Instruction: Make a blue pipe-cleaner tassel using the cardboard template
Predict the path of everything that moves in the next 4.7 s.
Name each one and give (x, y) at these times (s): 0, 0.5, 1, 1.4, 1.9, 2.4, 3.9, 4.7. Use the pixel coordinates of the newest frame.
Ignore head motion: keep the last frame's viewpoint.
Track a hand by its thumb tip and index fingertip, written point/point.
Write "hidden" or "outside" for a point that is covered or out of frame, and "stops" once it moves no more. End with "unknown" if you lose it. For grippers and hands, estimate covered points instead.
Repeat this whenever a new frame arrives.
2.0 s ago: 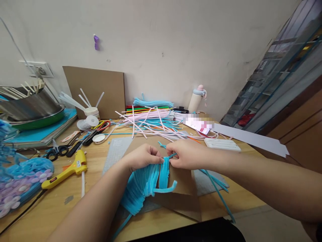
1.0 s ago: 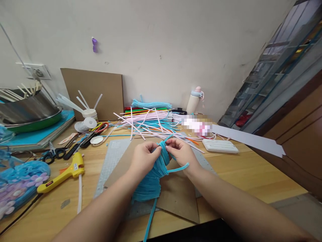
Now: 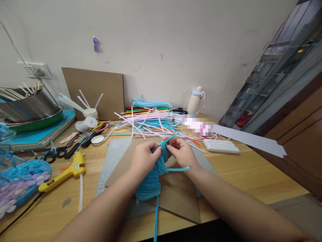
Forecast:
blue pipe-cleaner tassel: (151, 176) (150, 178) (144, 184) (143, 188) (143, 190) (142, 189) (143, 179) (144, 188)
small cardboard template: (172, 163) (172, 164) (173, 173) (177, 184) (179, 193) (176, 189) (173, 161) (175, 164)
left hand: (161, 148)/(160, 152) (161, 150)/(159, 155) (161, 157)/(158, 161) (163, 168)/(162, 171) (164, 173)/(164, 174) (164, 169)/(160, 172) (161, 153)/(162, 151) (164, 155)/(159, 161)
right hand: (166, 146)/(166, 142) (165, 146)/(165, 145) (171, 155)/(168, 160) (174, 168)/(178, 166) (175, 177)/(180, 172) (179, 168)/(175, 168) (171, 153)/(167, 155) (172, 154)/(171, 156)

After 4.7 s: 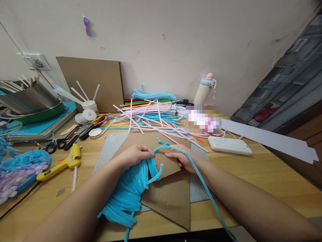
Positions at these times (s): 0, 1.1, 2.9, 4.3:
blue pipe-cleaner tassel: (131, 188) (134, 185) (143, 180) (146, 168)
small cardboard template: (168, 165) (163, 153) (157, 146) (171, 151)
left hand: (156, 155)/(152, 160) (152, 147)/(150, 151) (150, 144)/(149, 148) (152, 145)/(150, 140)
right hand: (165, 154)/(165, 156) (165, 146)/(166, 149) (161, 153)/(166, 155) (173, 141)/(170, 140)

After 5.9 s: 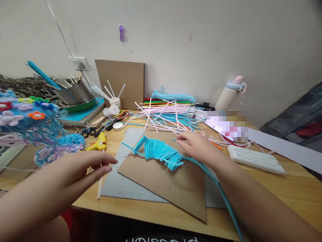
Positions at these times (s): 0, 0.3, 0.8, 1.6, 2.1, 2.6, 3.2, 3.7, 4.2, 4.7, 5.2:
blue pipe-cleaner tassel: (158, 151) (158, 151) (158, 151) (166, 155) (161, 158) (156, 150) (159, 148) (158, 152) (157, 151) (157, 153) (156, 144)
right hand: (180, 140)/(178, 142) (178, 143)/(178, 144) (180, 146)/(179, 147) (182, 162)/(178, 154) (180, 163)/(184, 162) (186, 140)/(184, 140) (179, 136)/(177, 136) (179, 138)/(173, 136) (177, 135)/(175, 138) (178, 138)/(177, 144) (181, 131)/(175, 123)

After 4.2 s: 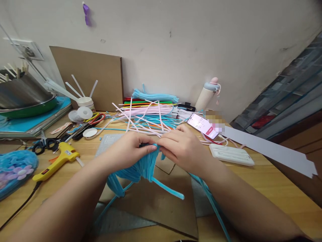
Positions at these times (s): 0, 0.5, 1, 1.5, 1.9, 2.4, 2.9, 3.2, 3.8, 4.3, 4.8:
blue pipe-cleaner tassel: (139, 169) (139, 171) (136, 163) (140, 164) (140, 165) (138, 169) (139, 169) (139, 169) (139, 170) (138, 166) (135, 170)
left hand: (156, 148)/(158, 152) (157, 155)/(156, 157) (154, 140)/(152, 145) (155, 149)/(156, 150) (156, 147)/(156, 150) (157, 149)/(157, 150) (156, 147)/(153, 151) (157, 147)/(154, 150) (158, 147)/(160, 149) (155, 145)/(156, 146) (155, 143)/(154, 145)
right hand: (163, 146)/(161, 149) (164, 149)/(163, 155) (167, 142)/(159, 133) (159, 149)/(157, 147) (158, 147)/(158, 145) (159, 150)/(157, 147) (159, 147)/(159, 147) (162, 149)/(160, 147) (161, 149)/(160, 150) (164, 147)/(162, 146) (163, 140)/(163, 144)

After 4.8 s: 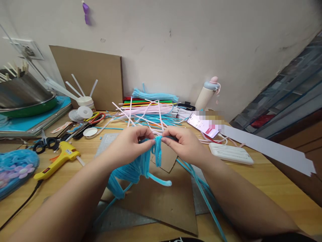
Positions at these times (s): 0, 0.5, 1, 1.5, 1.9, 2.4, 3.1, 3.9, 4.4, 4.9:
left hand: (155, 141)/(154, 143) (156, 143)/(155, 145) (157, 142)/(156, 144) (158, 142)/(156, 144) (158, 144)/(155, 148) (157, 145)/(155, 149) (159, 144)/(158, 146) (158, 144)/(158, 146) (159, 144)/(159, 147) (159, 145)/(158, 149)
right hand: (163, 139)/(163, 143) (159, 146)/(156, 145) (160, 143)/(158, 141) (159, 144)/(160, 143) (159, 145)/(159, 144) (160, 148)/(159, 150) (161, 144)/(160, 144) (161, 146)/(160, 147) (163, 143)/(161, 142) (161, 147)/(160, 148)

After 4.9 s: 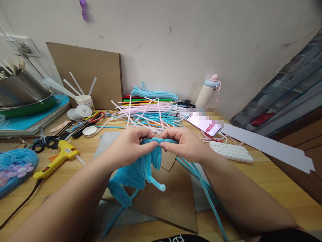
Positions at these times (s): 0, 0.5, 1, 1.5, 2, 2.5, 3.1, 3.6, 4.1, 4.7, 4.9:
blue pipe-cleaner tassel: (137, 170) (137, 169) (136, 168) (139, 172) (137, 170) (142, 168) (144, 171) (142, 183) (131, 192) (130, 192) (132, 187)
left hand: (158, 143)/(158, 148) (159, 141)/(159, 142) (152, 132)/(150, 135) (157, 143)/(156, 145) (155, 136)/(155, 138) (157, 137)/(156, 138) (160, 139)/(159, 141) (160, 157)/(161, 157) (162, 176)/(166, 174) (159, 169)/(165, 171) (159, 161)/(165, 164)
right hand: (161, 145)/(160, 146) (166, 139)/(167, 145) (163, 134)/(166, 126) (168, 137)/(167, 138) (158, 137)/(161, 142) (159, 136)/(160, 140) (160, 139)/(160, 136) (163, 156)/(164, 156) (168, 178)/(174, 173) (167, 172)/(172, 166) (169, 162)/(168, 161)

